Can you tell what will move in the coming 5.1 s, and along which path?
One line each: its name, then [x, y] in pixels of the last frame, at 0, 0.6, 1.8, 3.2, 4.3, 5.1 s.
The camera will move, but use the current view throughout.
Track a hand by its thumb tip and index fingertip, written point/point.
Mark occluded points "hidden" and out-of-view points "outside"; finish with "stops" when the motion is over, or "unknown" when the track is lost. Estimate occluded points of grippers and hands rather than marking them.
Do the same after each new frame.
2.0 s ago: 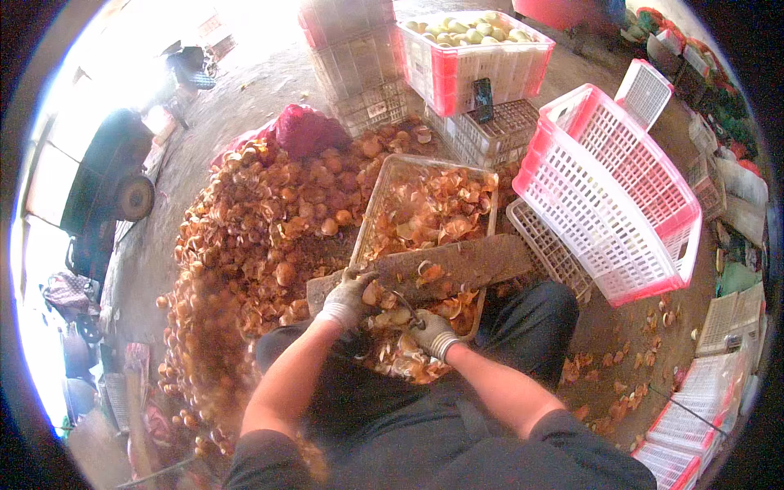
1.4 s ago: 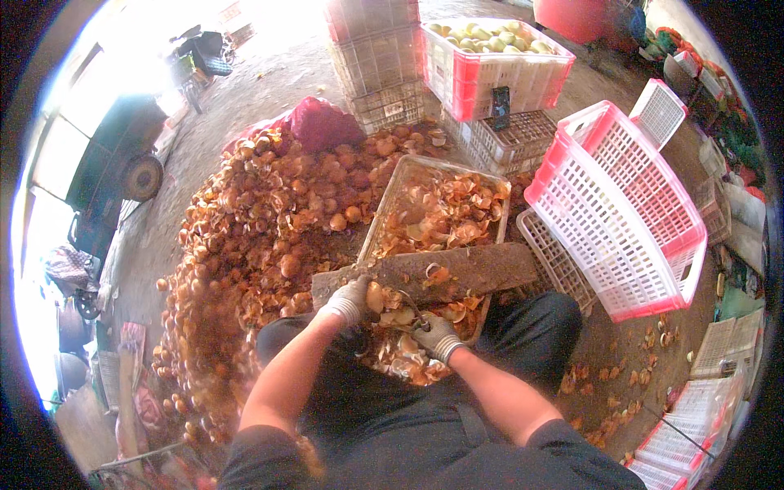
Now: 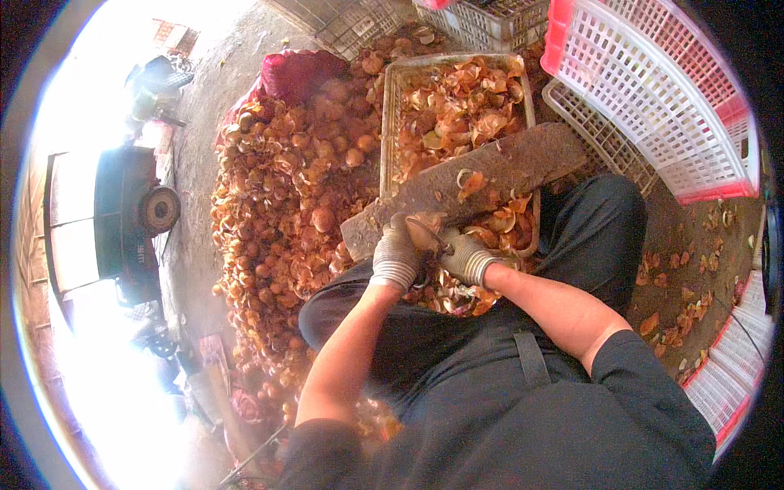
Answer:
onion: [421, 232] [425, 230] [411, 221] [416, 215] [412, 217] [421, 239]
curved knife: [430, 233] [437, 229] hidden hidden [445, 202] [486, 176]
left hand: [421, 241]/[403, 222] [425, 236]/[410, 219] [413, 233]/[412, 210] [421, 229]/[412, 197] [433, 224]/[407, 208] [431, 241]/[429, 222]
right hand: [441, 256]/[439, 244] [443, 250]/[447, 246] [444, 257]/[448, 251] [449, 255]/[451, 252] [453, 240]/[454, 241] [465, 207]/[466, 209]

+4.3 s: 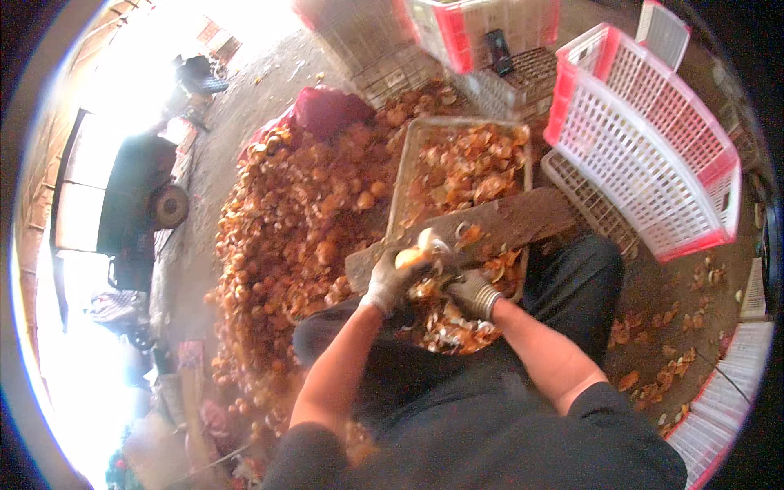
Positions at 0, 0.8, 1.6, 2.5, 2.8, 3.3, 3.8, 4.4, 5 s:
onion: [412, 260] [417, 277] [436, 282] [419, 265] [419, 268] [425, 262] [422, 263] [429, 254] [426, 255]
curved knife: [442, 251] [481, 230] [461, 212] [441, 255] [434, 263] hidden hidden hidden hidden
left hand: [430, 267]/[408, 251] [426, 279]/[426, 265] [445, 285]/[441, 262] [434, 278]/[409, 253] [432, 279]/[409, 255] [434, 265]/[420, 260] [428, 271]/[416, 253] [438, 256]/[411, 247] [436, 262]/[422, 254]
right hand: [445, 286]/[445, 287] [459, 256]/[460, 258] [450, 245]/[450, 240] [448, 277]/[451, 273] [443, 283]/[449, 278] [441, 285]/[444, 281] [440, 285]/[442, 282] [436, 279]/[441, 275] [444, 278]/[444, 280]

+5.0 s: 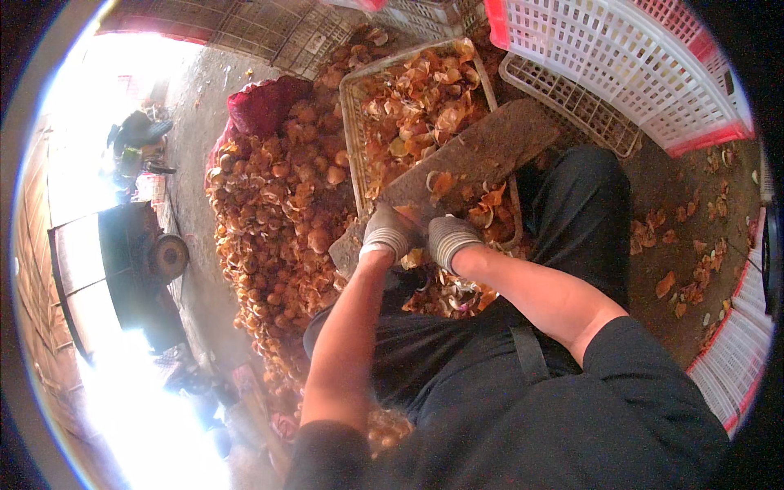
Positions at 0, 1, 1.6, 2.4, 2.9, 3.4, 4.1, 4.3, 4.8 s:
onion: [408, 217] [405, 219] [398, 218] [342, 210] [333, 227] [371, 231] [348, 216] [368, 203] [355, 208]
curved knife: hidden hidden [435, 220] [453, 214] [429, 208] [430, 210] [391, 235] [392, 226] [390, 234]
left hand: [420, 222]/[403, 217] [415, 225]/[386, 212] [409, 207]/[410, 208] [309, 225]/[354, 197] [313, 239]/[336, 199] [409, 242]/[354, 210] [366, 217]/[340, 198] [340, 211]/[361, 194] [316, 214]/[350, 195]
right hand: [435, 235]/[437, 236] [437, 235]/[439, 237] [456, 229]/[458, 231] [472, 238]/[480, 232] [437, 246]/[436, 241] [435, 248]/[430, 244] [399, 251]/[392, 243] [398, 235]/[392, 220] [408, 232]/[403, 217]

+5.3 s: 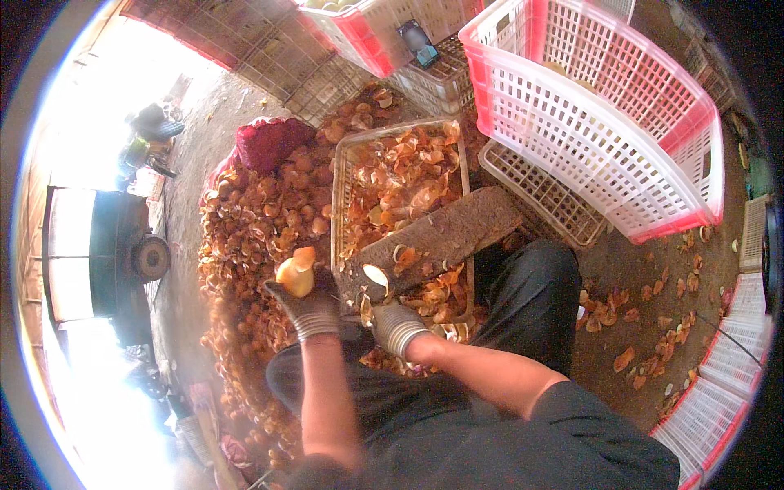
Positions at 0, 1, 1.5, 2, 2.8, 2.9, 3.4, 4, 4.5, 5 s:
onion: [295, 277] [340, 334] [349, 326] [360, 333] [356, 318] [361, 314] [354, 323] [376, 318] [353, 338] [358, 335]
curved knife: [365, 304] [379, 293] [379, 300] [392, 325] [378, 287] [375, 289] [369, 297] [380, 290] [384, 279] [394, 263]
left hand: [267, 285]/[302, 263] [370, 356]/[325, 311] [384, 354]/[339, 305] [384, 348]/[354, 311] [359, 335]/[356, 298] [364, 329]/[360, 297] [382, 343]/[350, 301] [398, 336]/[373, 298] [342, 339]/[376, 313] [371, 357]/[349, 298]
right hand: [375, 320]/[376, 315] [378, 328]/[376, 318] [380, 335]/[373, 312] [389, 339]/[378, 320] [382, 320]/[380, 316] [379, 319]/[378, 312] [377, 322]/[377, 311] [398, 317]/[398, 306] [392, 316]/[393, 311] [398, 298]/[400, 293]

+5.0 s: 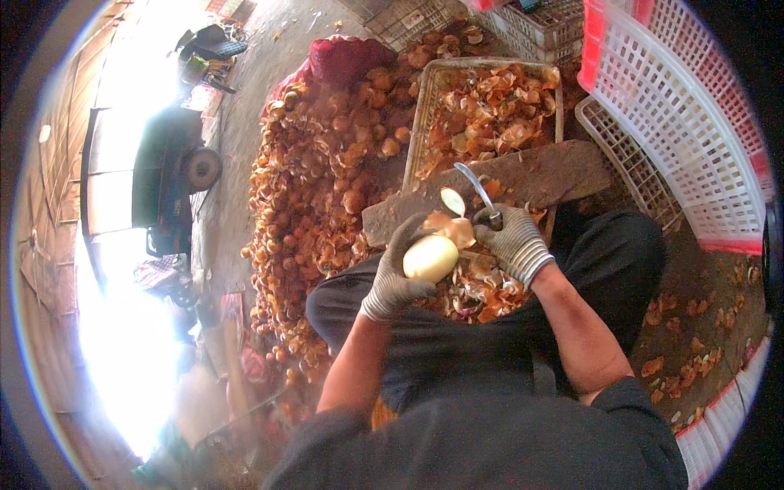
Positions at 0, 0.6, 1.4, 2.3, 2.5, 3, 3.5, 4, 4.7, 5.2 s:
onion: [430, 258] [464, 235] [471, 222] [490, 187] [486, 201] [474, 225] [442, 218] [445, 222] [430, 249] [433, 260]
curved knife: [479, 190] [484, 184] [507, 170] [533, 165] [529, 160] [501, 174] [508, 168] [490, 180] [455, 213] [463, 201]
long strip of onion peel: hidden [429, 188] [435, 228] [400, 182] [406, 147] [390, 161] stops
left hand: [441, 285]/[425, 217] [484, 265]/[442, 202] [413, 216]/[420, 200] [375, 213]/[374, 199] [400, 197]/[377, 161] [485, 249]/[465, 193] [456, 238]/[453, 196] [467, 250]/[446, 198] [445, 275]/[432, 217] [423, 279]/[448, 228]
right hand: [477, 228]/[478, 224] [469, 245]/[462, 225] [484, 224]/[476, 218] [509, 186]/[494, 189] [502, 193]/[490, 195] [477, 216]/[474, 217] [482, 212]/[476, 204] [468, 227]/[468, 210] [454, 257]/[448, 239] [462, 244]/[463, 238]

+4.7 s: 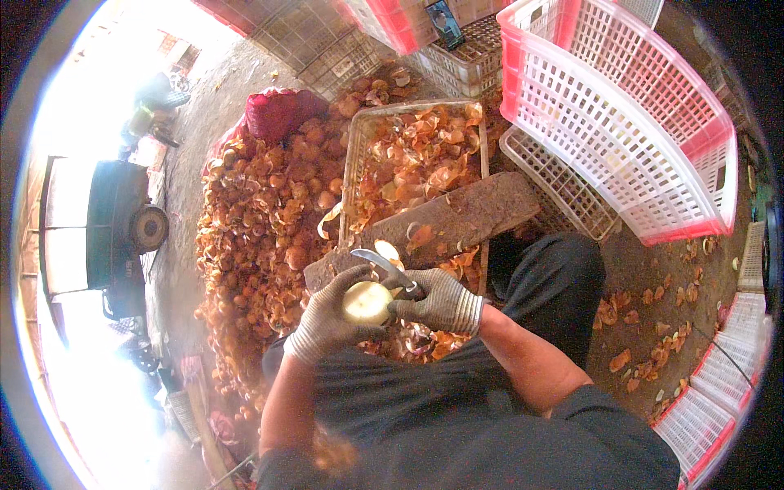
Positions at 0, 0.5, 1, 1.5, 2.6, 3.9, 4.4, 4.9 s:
onion: [368, 304] [371, 315] [352, 305] [357, 291] [359, 274] [373, 310] [387, 301] [377, 292]
curved knife: [387, 267] [395, 253] [404, 250] [404, 249] [411, 240] [409, 248] [404, 251] [398, 259]
left hand: [386, 326]/[366, 274] [362, 336]/[382, 281] [332, 305]/[362, 285] [326, 296]/[366, 275] [372, 275]/[370, 258] [371, 329]/[373, 283] [413, 313]/[393, 278] [348, 296]/[379, 278]
right hand: [391, 309]/[384, 291] [399, 294]/[399, 287] [405, 295]/[401, 289] [406, 294]/[404, 290] [401, 290]/[402, 285] [420, 276]/[425, 269] [414, 280]/[419, 270] [409, 285]/[409, 275]

